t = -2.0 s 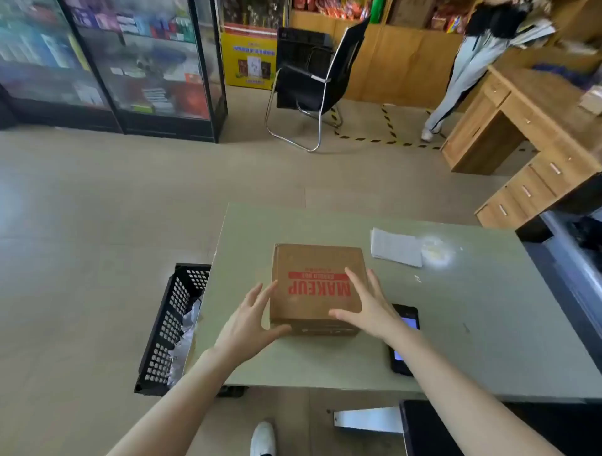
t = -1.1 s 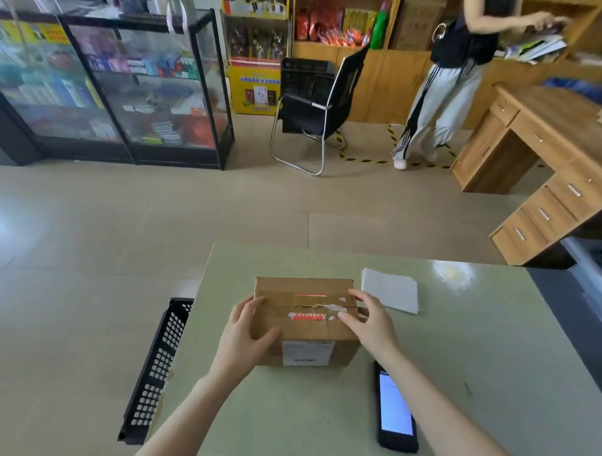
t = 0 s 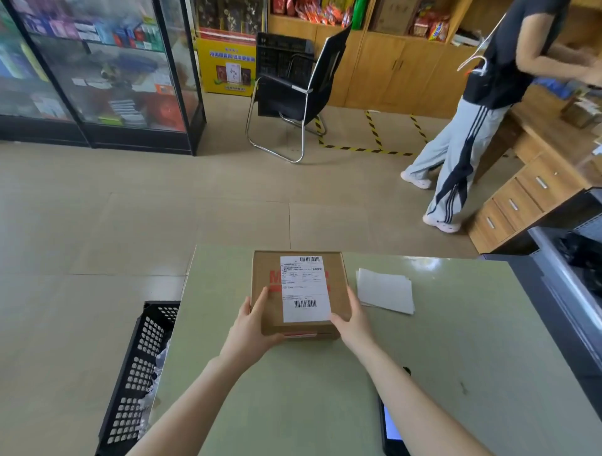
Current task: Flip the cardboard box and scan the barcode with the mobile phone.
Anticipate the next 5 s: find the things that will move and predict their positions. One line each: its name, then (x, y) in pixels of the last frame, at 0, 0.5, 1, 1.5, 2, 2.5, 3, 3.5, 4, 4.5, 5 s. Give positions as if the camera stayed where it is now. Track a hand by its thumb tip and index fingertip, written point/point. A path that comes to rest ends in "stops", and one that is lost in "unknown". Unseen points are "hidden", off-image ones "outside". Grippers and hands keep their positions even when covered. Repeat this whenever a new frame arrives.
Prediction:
brown cardboard box: (299, 293) (304, 308) (306, 311) (288, 306) (302, 321) (314, 336) (312, 332) (305, 317) (309, 316) (312, 318) (302, 309)
black mobile phone: (394, 416) (394, 416) (395, 409) (395, 414) (389, 393) (380, 426) (385, 425) (394, 407) (388, 406) (382, 400) (382, 400)
left hand: (285, 335)/(266, 284) (281, 329)/(271, 280) (283, 341)/(279, 274) (279, 348)/(261, 283) (294, 366)/(272, 299) (290, 384)/(287, 326) (286, 375)/(282, 317) (270, 350)/(272, 290) (269, 331)/(280, 279) (275, 330)/(287, 280) (347, 276)/(347, 256)
right hand: (331, 314)/(348, 285) (383, 363)/(410, 353) (372, 413)/(414, 387) (373, 424)/(412, 414) (378, 423)/(399, 378) outside/(395, 404) outside/(402, 403) (386, 427)/(408, 407) (371, 417)/(400, 406) (394, 379)/(418, 378) (408, 326)/(414, 313)

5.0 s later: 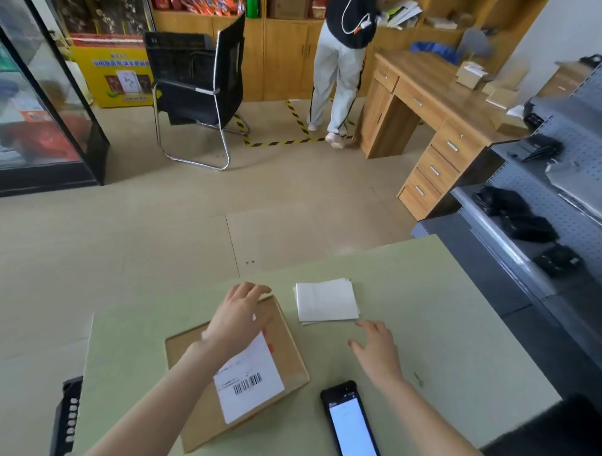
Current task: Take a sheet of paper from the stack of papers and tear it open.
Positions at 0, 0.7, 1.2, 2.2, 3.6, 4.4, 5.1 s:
white sticker sheet with red stamp: hidden (328, 299) (331, 298) (318, 273) (275, 293) (250, 283) (217, 294)
left hand: (272, 311)/(269, 285) (318, 320)/(321, 294) (318, 311)/(318, 296) (337, 285)/(313, 245) (256, 279)/(264, 268) (230, 272)/(236, 258) (187, 293)/(181, 270)
right hand: (352, 339)/(356, 322) (348, 338)/(341, 316) (351, 313)/(353, 315) (332, 268)/(314, 266) (318, 308)/(317, 287) (319, 304)/(317, 286) (262, 297)/(259, 300)

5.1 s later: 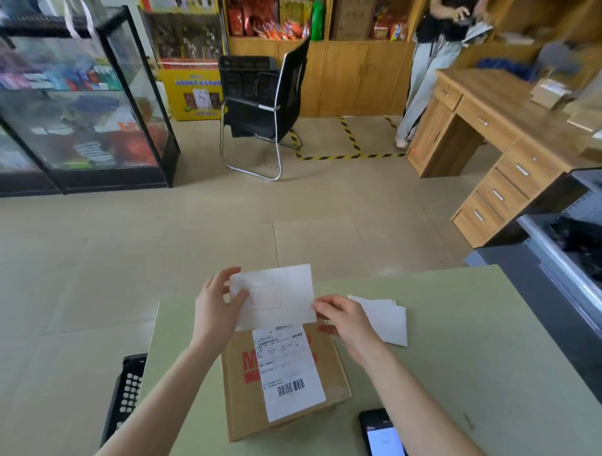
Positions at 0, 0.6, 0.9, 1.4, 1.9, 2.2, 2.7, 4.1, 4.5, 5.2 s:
white sticker sheet with red stamp: (272, 297) (224, 347) (217, 344) (229, 338) (238, 334) (246, 333) (251, 336) (267, 336) (272, 334) (274, 331)
left hand: (246, 292)/(243, 270) (223, 375)/(228, 357) (218, 380)/(220, 359) (236, 370)/(236, 351) (246, 368)/(247, 350) (252, 367)/(253, 348) (253, 372)/(254, 352) (257, 371)/(263, 357) (260, 366)/(265, 354) (258, 364)/(262, 345)
right hand: (313, 305)/(310, 308) (226, 359)/(227, 355) (219, 364)/(219, 356) (238, 352)/(231, 349) (248, 353)/(243, 345) (255, 351)/(249, 346) (255, 353)/(249, 351) (257, 353)/(254, 358) (261, 346)/(257, 351) (259, 344)/(256, 350)

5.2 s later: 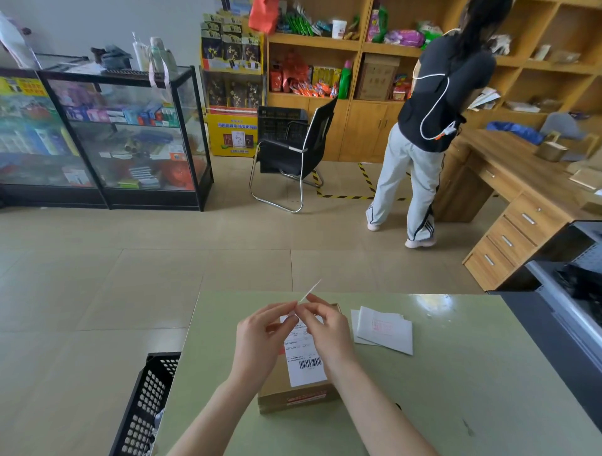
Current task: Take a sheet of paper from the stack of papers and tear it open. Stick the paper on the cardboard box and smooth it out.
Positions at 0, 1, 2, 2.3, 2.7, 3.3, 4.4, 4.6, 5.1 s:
white sticker sheet with red stamp: (307, 296) (309, 295) (309, 300) (315, 302) (312, 295) (307, 310) (313, 324) (306, 325) (280, 327)
translucent backing paper: hidden hidden hidden hidden hidden hidden (373, 327) (408, 332) (386, 373)
left hand: (293, 319)/(297, 305) (300, 317)/(307, 306) (293, 317)/(298, 317) (280, 316)/(289, 318) (290, 315)/(297, 318) (290, 316)/(303, 289) (277, 334)/(290, 302) (268, 333)/(281, 303) (245, 340)/(257, 307)
right hand: (295, 304)/(292, 310) (302, 306)/(296, 312) (302, 311)/(300, 317) (310, 311)/(308, 312) (297, 305)/(304, 298) (302, 304)/(303, 316) (395, 328)/(392, 333) (426, 342)/(423, 343) (387, 358)/(388, 357)

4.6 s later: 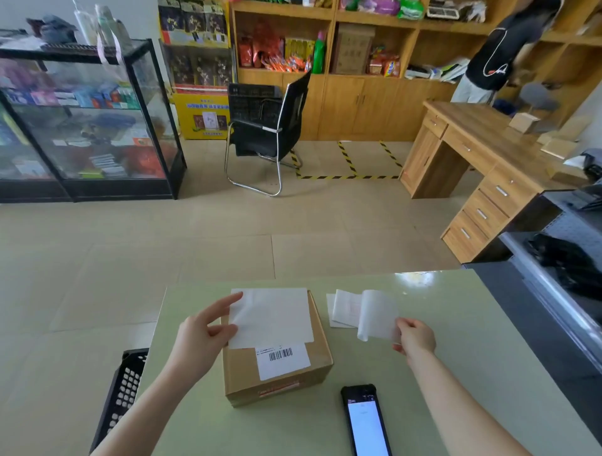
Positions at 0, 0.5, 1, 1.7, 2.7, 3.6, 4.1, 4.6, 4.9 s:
brown cardboard box: (277, 352) (277, 352) (274, 347) (266, 346) (262, 341) (261, 355) stops
white sticker sheet with red stamp: (270, 318) (242, 323) (214, 336) (191, 309) (211, 289) (268, 302) (276, 310) (274, 315) (264, 319)
translucent backing paper: (379, 316) (357, 358) (345, 363) stops
left hand: (230, 330)/(242, 297) (206, 339)/(215, 304) (177, 357)/(182, 320) (146, 336)/(143, 295) (174, 306)/(156, 260) (233, 335)/(225, 281) (231, 337)/(210, 291) (232, 323)/(220, 301) (235, 322)/(221, 297)
right hand: (398, 323)/(396, 324) (361, 342)/(362, 340) (304, 380)/(276, 327) (285, 331)/(272, 312) (292, 360)/(273, 290) (290, 276)/(291, 287) (305, 297)/(311, 283) (297, 310)/(299, 294) (295, 311)/(296, 292)

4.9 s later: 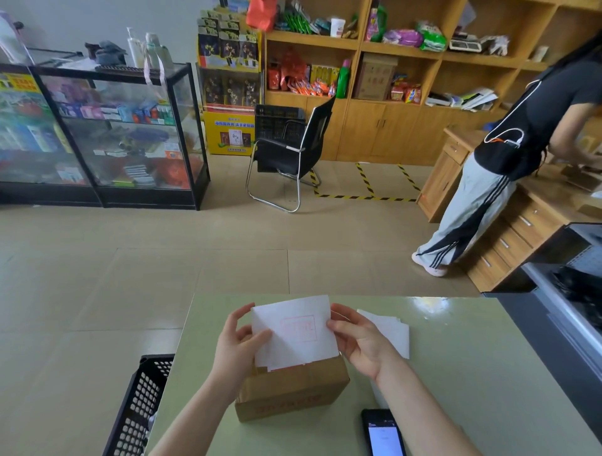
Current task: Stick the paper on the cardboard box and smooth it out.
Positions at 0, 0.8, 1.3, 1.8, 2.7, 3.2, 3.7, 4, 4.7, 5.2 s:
white sticker sheet with red stamp: (294, 332) (283, 353) (282, 351) (294, 353) (286, 356) stops
translucent backing paper: (377, 395) (377, 395) (377, 395) (377, 395) (374, 350) (299, 312) outside outside outside (17, 425)
left hand: (267, 333)/(255, 307) (270, 358)/(261, 327) (285, 378)/(287, 360) (293, 362)/(274, 327) (357, 357)/(354, 343) (287, 312)/(293, 317) (90, 373)/(93, 379) (10, 417)/(7, 409) (3, 430)/outside (61, 429)/(50, 410)
right hand: (327, 326)/(327, 308) (308, 354)/(304, 332) (292, 365)/(292, 341) (331, 344)/(338, 323) (376, 366)/(374, 363) (295, 321)/(303, 315) (99, 394)/(89, 382) (19, 421)/(14, 403) (10, 431)/(21, 427) (82, 428)/(81, 416)

